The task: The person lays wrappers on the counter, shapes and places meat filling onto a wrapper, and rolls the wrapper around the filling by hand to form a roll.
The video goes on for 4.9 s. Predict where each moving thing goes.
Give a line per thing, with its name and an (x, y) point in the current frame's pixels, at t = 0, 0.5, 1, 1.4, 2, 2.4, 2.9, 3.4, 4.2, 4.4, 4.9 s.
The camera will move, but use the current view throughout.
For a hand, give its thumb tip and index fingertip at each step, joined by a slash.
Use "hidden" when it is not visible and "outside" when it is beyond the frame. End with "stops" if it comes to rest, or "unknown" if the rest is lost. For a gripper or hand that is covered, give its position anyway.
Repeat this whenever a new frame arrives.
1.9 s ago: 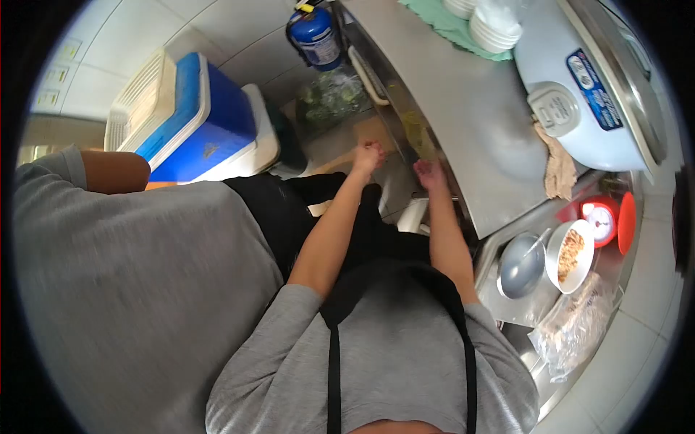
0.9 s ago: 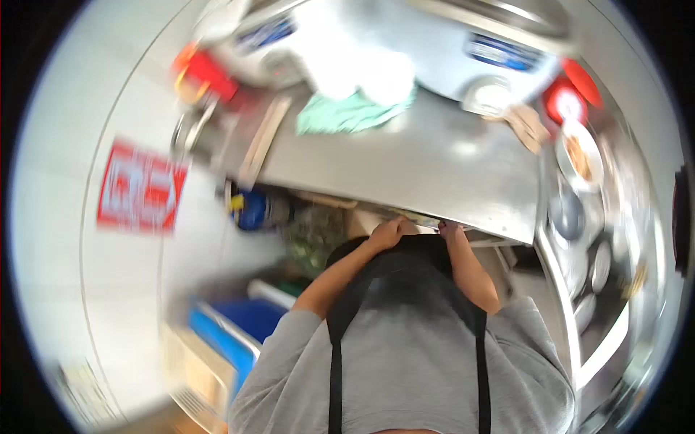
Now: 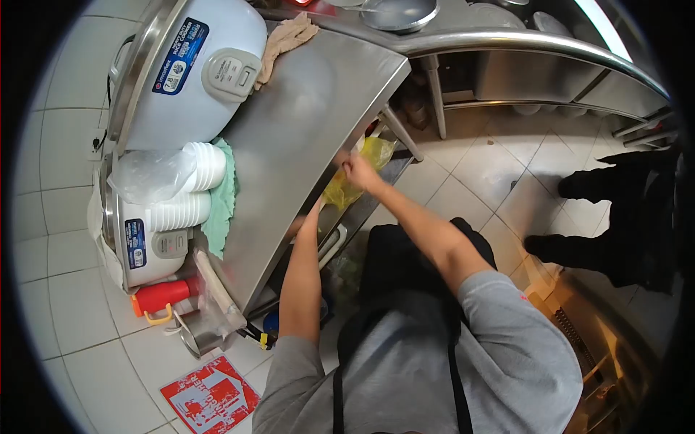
round white wrapper: hidden hidden hidden hidden (352, 272) (180, 162) (310, 121) (294, 131) (300, 129) (301, 119) (323, 110)
folded wrapper piece: hidden hidden hidden hidden hidden hidden hidden hidden (294, 154) (275, 222) (215, 281)
yellow plastic bag: (357, 174) (361, 166) (363, 165) (359, 168) (310, 195) hidden hidden hidden hidden hidden hidden
left hand: (315, 179)/(306, 173) (313, 181)/(299, 173) (312, 178)/(297, 171) (314, 175)/(301, 171) (337, 241)/(367, 239) (191, 219)/(182, 194) (271, 135)/(254, 133) (249, 146)/(243, 136) (253, 149)/(249, 149) (211, 231)/(209, 229) (221, 200)/(211, 192)
right hand: (346, 171)/(342, 168) (332, 169)/(331, 166) (329, 166)/(323, 156) (323, 164)/(319, 153) (331, 263)/(328, 256) (235, 184)/(208, 173) (299, 56)/(295, 48) (285, 82)/(279, 72) (273, 66)/(271, 65) (277, 48)/(270, 50) (291, 48)/(297, 45)

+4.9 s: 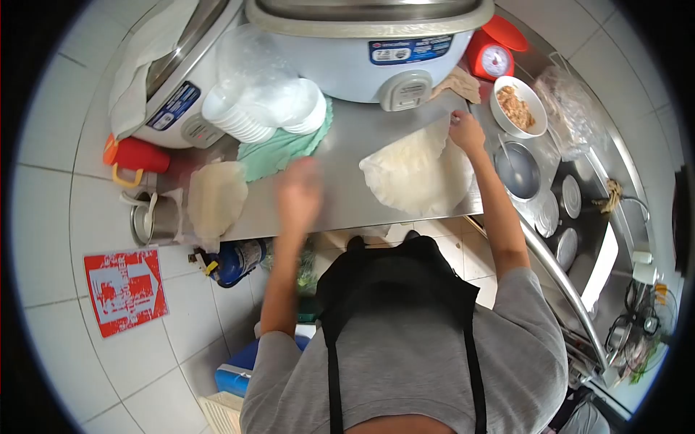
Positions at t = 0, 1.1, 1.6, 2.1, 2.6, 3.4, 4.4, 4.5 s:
round white wrapper: (418, 174) (422, 155) (412, 177) (417, 165) (426, 167) (428, 159) stops
left hand: (316, 177)/(313, 162) (401, 186)/(393, 182) (381, 152)/(381, 142) (398, 183)/(399, 159) (408, 171)/(405, 139) (501, 106)/(497, 103) stops
right hand: (450, 118)/(452, 116) (453, 178)/(460, 160) (455, 155)/(463, 150) (455, 181)/(458, 171) (456, 158)/(460, 138) (505, 113)/(497, 90) (517, 119)/(515, 118) (522, 120)/(514, 117)

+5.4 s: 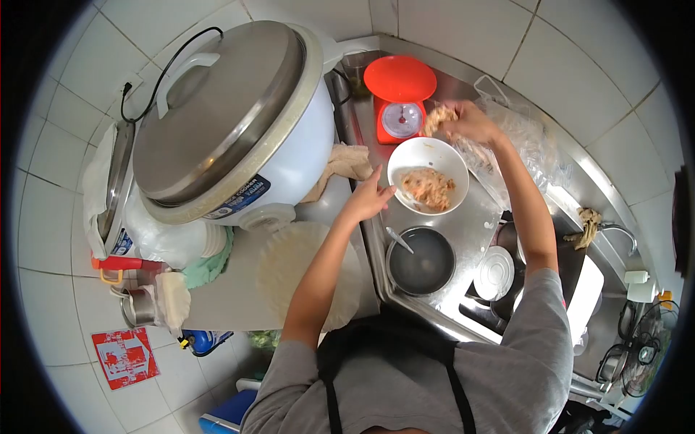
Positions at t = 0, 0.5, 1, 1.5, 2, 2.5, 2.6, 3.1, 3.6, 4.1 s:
portion of meat filling: (439, 118) (390, 87) (398, 77) (405, 78) stops
left hand: (397, 189)/(377, 166) (383, 216)/(364, 184) (386, 217)/(371, 186) (387, 216)/(376, 188) (395, 218)/(387, 190) (372, 221)/(363, 199) (372, 220)/(364, 199) (394, 220)/(388, 197) (385, 222)/(379, 199) (385, 221)/(380, 198)
right hand: (440, 129)/(436, 123) (388, 90)/(389, 75) (390, 81)/(390, 67) (419, 185)/(414, 170) (393, 101)/(390, 99) (413, 61)/(416, 60) (421, 86)/(423, 88) (428, 186)/(424, 176) (435, 181)/(429, 167) (425, 184)/(429, 179)

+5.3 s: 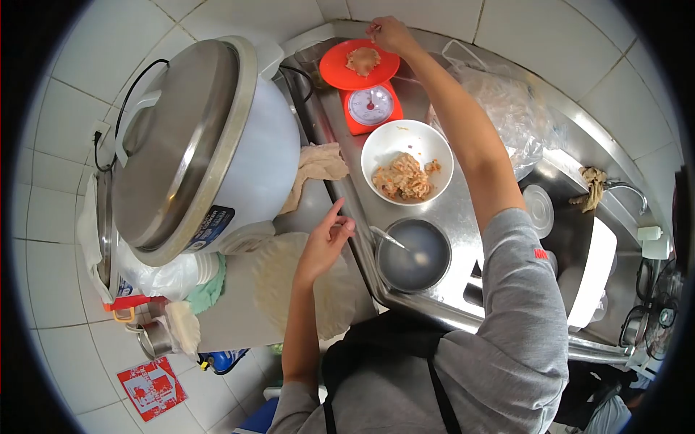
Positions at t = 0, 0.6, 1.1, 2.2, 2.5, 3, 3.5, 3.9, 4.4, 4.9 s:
portion of meat filling: (363, 61) (363, 61) (361, 61) (279, 320) (279, 323) (289, 311) (298, 311) (301, 306) (308, 302) (304, 307)
left hand: (351, 224)/(343, 201) (348, 222)/(338, 197) (349, 222)/(339, 197) (287, 322)/(269, 296) (276, 313)/(270, 295) (289, 321)/(277, 297) (298, 320)/(283, 299) (301, 317)/(294, 298) (302, 311)/(298, 293) (299, 314)/(291, 295)
right hand: (371, 35)/(368, 29) (362, 31)/(362, 32) (349, 63)/(355, 57) (277, 327)/(277, 287) (279, 307)/(286, 262) (336, 247)/(327, 225) (312, 317)/(296, 301) (312, 312)/(300, 299) (320, 311)/(307, 292) (314, 313)/(306, 296)

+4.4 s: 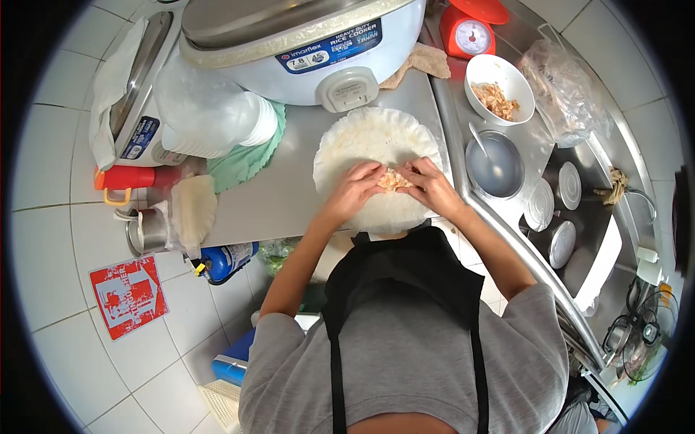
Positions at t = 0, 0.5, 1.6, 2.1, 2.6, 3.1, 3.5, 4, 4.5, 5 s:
portion of meat filling: (392, 180) (388, 184) (389, 182) (390, 181) (377, 184) (374, 185) (373, 183) (391, 181) stops
left hand: (380, 191)/(385, 168) (378, 192)/(377, 167) (412, 190)/(411, 170) (420, 187)/(420, 171) (377, 198)/(374, 172) (353, 198)/(351, 175) (351, 200)/(350, 175) (389, 195)/(388, 173) (406, 191)/(405, 172) (374, 193)/(371, 176)
right hand: (404, 193)/(399, 166) (401, 191)/(398, 169) (428, 186)/(426, 174) (435, 186)/(430, 165) (383, 193)/(381, 172) (364, 196)/(363, 179) (380, 190)/(378, 167) (404, 193)/(397, 172) (418, 190)/(410, 172) (419, 192)/(415, 170)

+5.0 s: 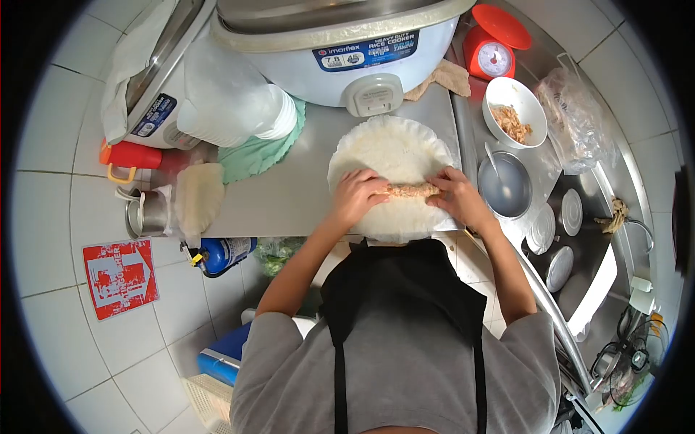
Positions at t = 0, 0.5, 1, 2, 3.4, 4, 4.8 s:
portion of meat filling: (404, 190) (390, 190) (390, 190) (413, 190) (396, 193) (411, 190) (405, 189)
left hand: (387, 200)/(387, 183) (381, 202)/(383, 183) (359, 201)/(360, 179) (411, 201)/(413, 181) (437, 194)/(439, 185) (419, 201)/(419, 189) (389, 199)/(391, 180)
right hand: (432, 204)/(430, 182) (393, 199)/(395, 187) (369, 200)/(371, 188) (426, 201)/(423, 183) (442, 196)/(443, 182) (420, 194)/(425, 189) (417, 197)/(421, 186)

